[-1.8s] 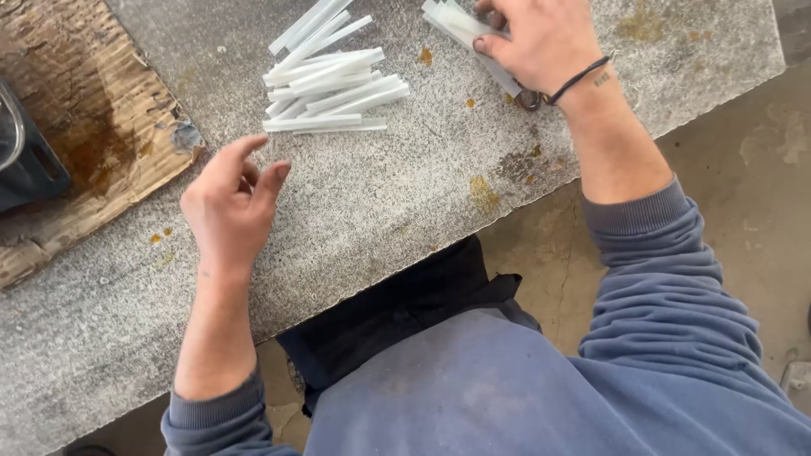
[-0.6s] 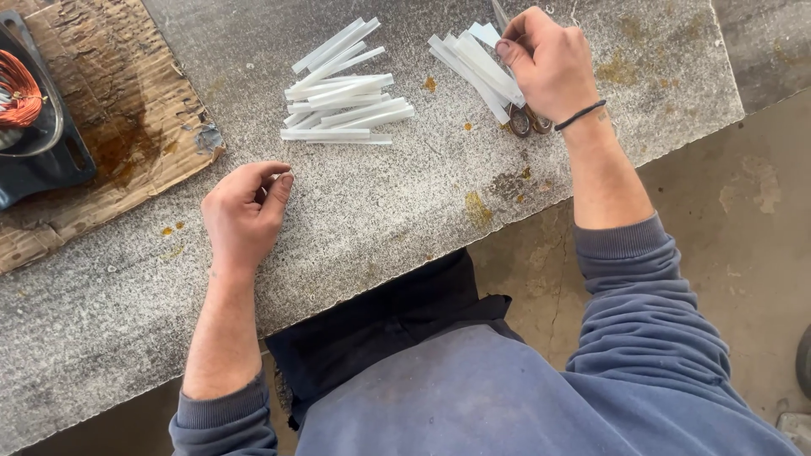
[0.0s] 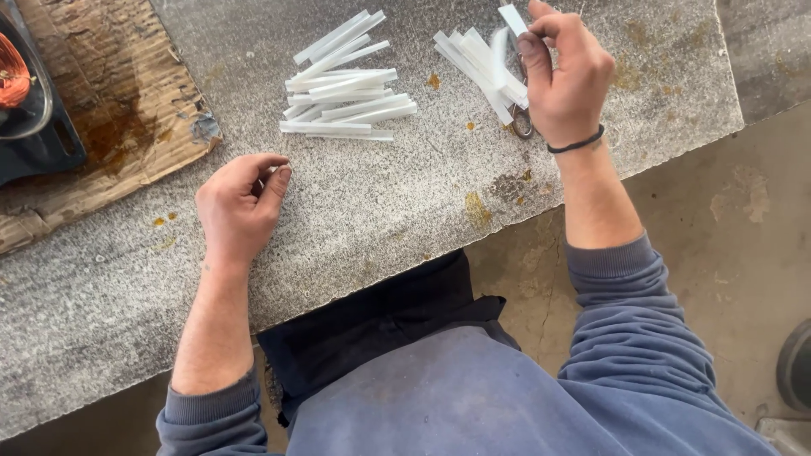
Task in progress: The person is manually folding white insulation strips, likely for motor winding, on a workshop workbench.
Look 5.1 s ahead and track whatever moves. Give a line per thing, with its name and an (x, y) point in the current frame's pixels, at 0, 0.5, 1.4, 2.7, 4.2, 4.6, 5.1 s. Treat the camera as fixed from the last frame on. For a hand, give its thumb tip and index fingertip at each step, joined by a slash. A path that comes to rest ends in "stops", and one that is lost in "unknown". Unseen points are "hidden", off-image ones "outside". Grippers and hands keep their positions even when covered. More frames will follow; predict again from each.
white insulation strip: (517, 27) (372, 222) (359, 257) (356, 275) (360, 258) (366, 263) (362, 268)
left hand: (286, 166)/(282, 159) (353, 226)/(341, 183) (356, 264)/(353, 254) (316, 275)/(323, 276) (351, 270)/(345, 252) (361, 268)/(353, 260) (361, 272)/(353, 267)
right hand: (521, 28)/(531, 28) (387, 221)/(387, 215) (366, 261)/(358, 245) (384, 265)/(382, 258) (369, 260)/(366, 246) (372, 265)/(367, 253) (367, 266)/(366, 259)

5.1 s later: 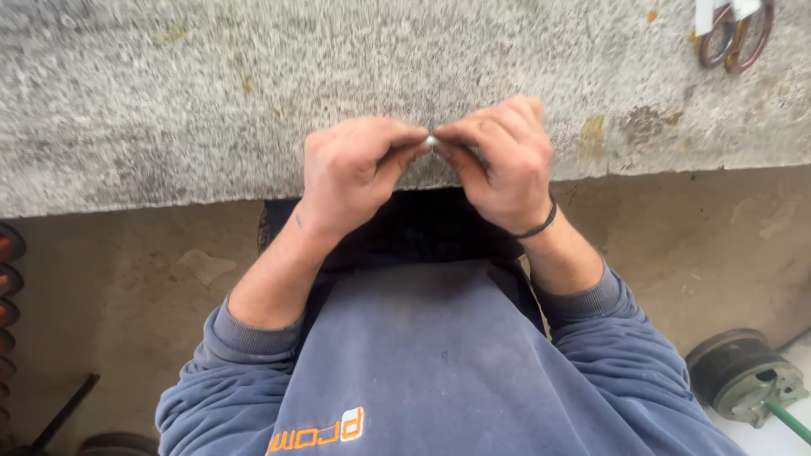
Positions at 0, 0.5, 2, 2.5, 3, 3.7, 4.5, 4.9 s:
white insulation strip: (431, 141) (430, 121) (427, 132) (528, 95) hidden hidden hidden hidden
white insulation strip: hidden hidden hidden hidden hidden outside (474, 105) (449, 133)
left hand: (426, 145)/(420, 135) (417, 123)/(414, 114) (407, 132)/(394, 123) (479, 84)/(512, 70) outside outside (458, 110)/(454, 94) (447, 142)/(448, 118)
right hand: (436, 140)/(443, 132) (450, 124)/(450, 120) (445, 133)/(459, 118) (522, 112)/(546, 93) outside outside (474, 125)/(502, 106) (458, 144)/(469, 117)

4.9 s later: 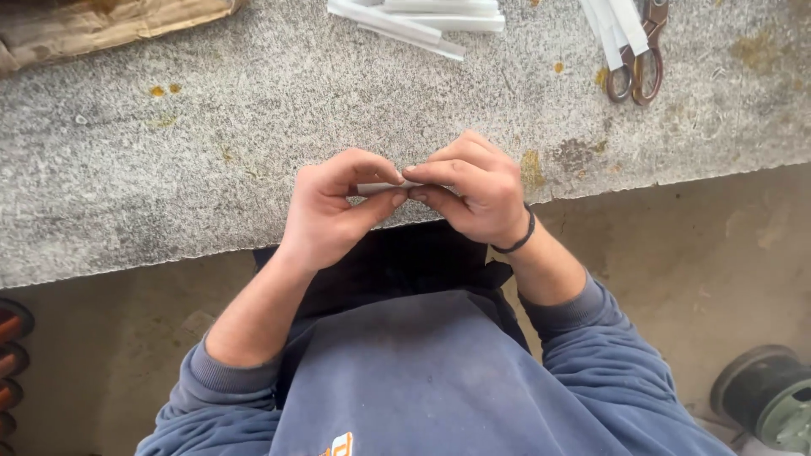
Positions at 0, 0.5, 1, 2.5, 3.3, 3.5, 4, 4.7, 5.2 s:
white insulation strip: (400, 186) (406, 194) (414, 231) (399, 199) (388, 208) (386, 208) (395, 227) (400, 218) (407, 204)
left hand: (400, 194)/(397, 175) (402, 194)/(396, 184) (373, 230)/(375, 230) (382, 210)/(385, 196) (381, 213)/(376, 198) (380, 214)/(377, 199) (376, 234)/(370, 228) (382, 229)/(356, 225) (397, 209)/(403, 194)
right hand: (411, 194)/(412, 172) (415, 189)/(413, 177) (439, 218)/(447, 210) (403, 204)/(405, 182) (398, 210)/(392, 192) (397, 207)/(391, 194) (419, 223)/(418, 210) (414, 217)/(427, 186) (430, 209)/(425, 188)

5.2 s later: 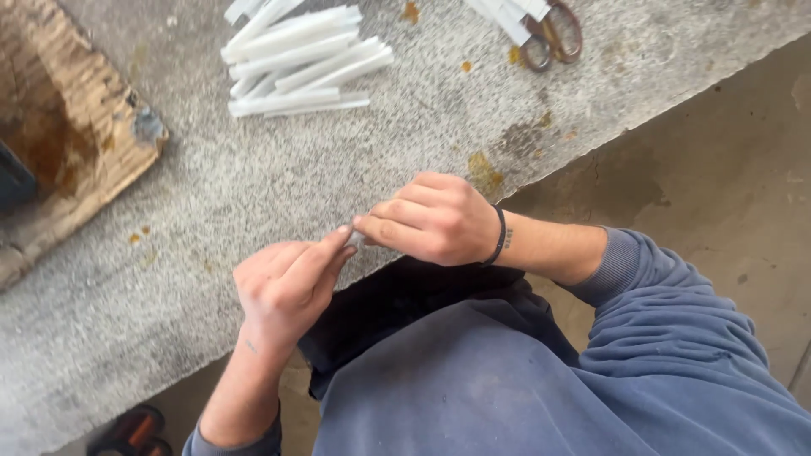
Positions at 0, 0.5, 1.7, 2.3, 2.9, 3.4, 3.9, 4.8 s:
white insulation strip: hidden hidden hidden (354, 117) (326, 189) (316, 200) (315, 213) (314, 256)
left hand: (351, 243)/(347, 230) (343, 241)/(341, 226) (270, 88)/(264, 68) (320, 144)/(280, 81) (314, 185)/(312, 173) (329, 208)/(317, 197) (316, 215)/(306, 211) (284, 268)/(285, 277)
right hand: (375, 235)/(360, 218) (384, 234)/(359, 222) outside (377, 103)/(372, 92) (339, 201)/(316, 179) (339, 207)/(322, 187) (341, 207)/(328, 196) (369, 231)/(369, 216)

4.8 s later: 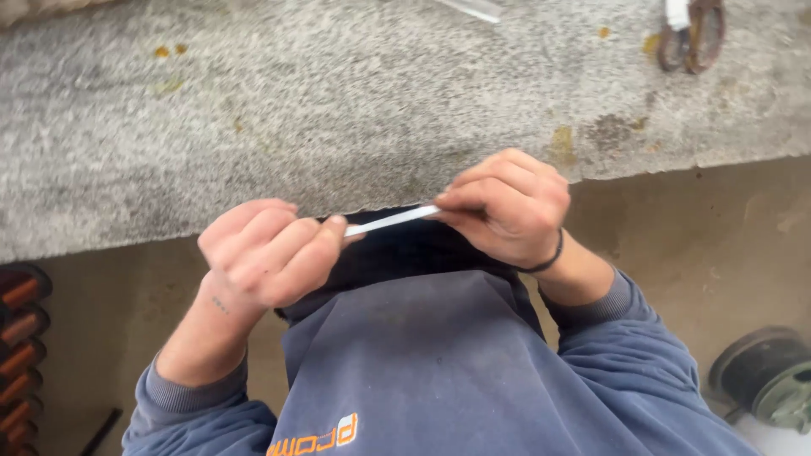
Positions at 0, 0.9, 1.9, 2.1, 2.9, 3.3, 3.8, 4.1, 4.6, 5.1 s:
white insulation strip: (390, 220) (391, 202) (379, 212) (375, 219) (392, 226) (376, 28) outside outside outside hidden
white insulation strip: hidden hidden hidden hidden hidden hidden hidden (570, 10) (374, 142) (369, 145)
left hand: (336, 215)/(336, 225) (396, 214)/(371, 170) (383, 212)/(376, 203) (379, 218)/(371, 210) (361, 224)/(349, 219) (325, 50)/(271, 45) outside (385, 88)/(372, 32) (373, 150)/(375, 136) (366, 154)/(370, 139)
right hand: (433, 205)/(448, 193) (418, 200)/(409, 183) (399, 205)/(392, 196) (397, 206)/(391, 201) (431, 215)/(456, 207) (559, 45)/(602, 28) outside (609, 25)/(605, 15) (397, 159)/(383, 134) (382, 152)/(377, 131)

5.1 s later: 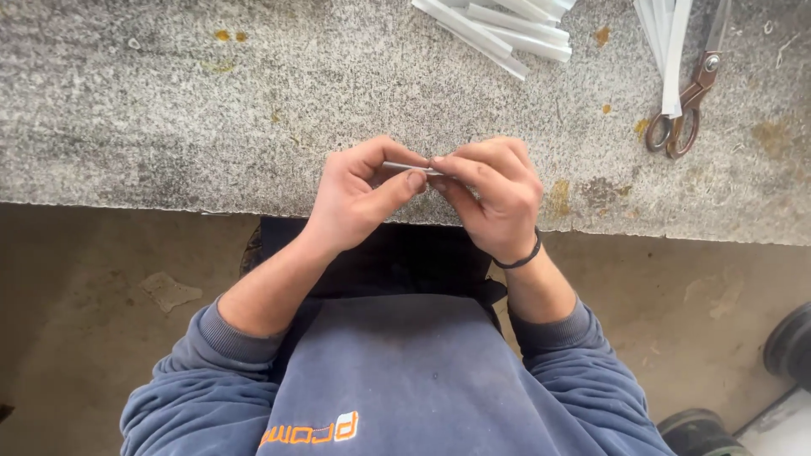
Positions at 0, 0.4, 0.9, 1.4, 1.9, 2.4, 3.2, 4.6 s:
white insulation strip: (423, 170) (428, 174) (423, 182) (429, 200) (433, 244) (436, 203) (430, 221) (435, 234)
left hand: (417, 177)/(422, 165) (420, 174)/(424, 158) (416, 192)/(414, 175) (418, 195)/(417, 190) (408, 235)/(398, 234) (403, 211)/(380, 213) (425, 226)/(430, 208) (408, 233)/(395, 224)
right hand: (433, 179)/(440, 158) (427, 186)/(435, 161) (422, 190)/(432, 170) (437, 201)/(443, 190) (458, 239)/(474, 232) (485, 213)/(527, 205) (438, 223)/(446, 213) (466, 234)/(478, 229)

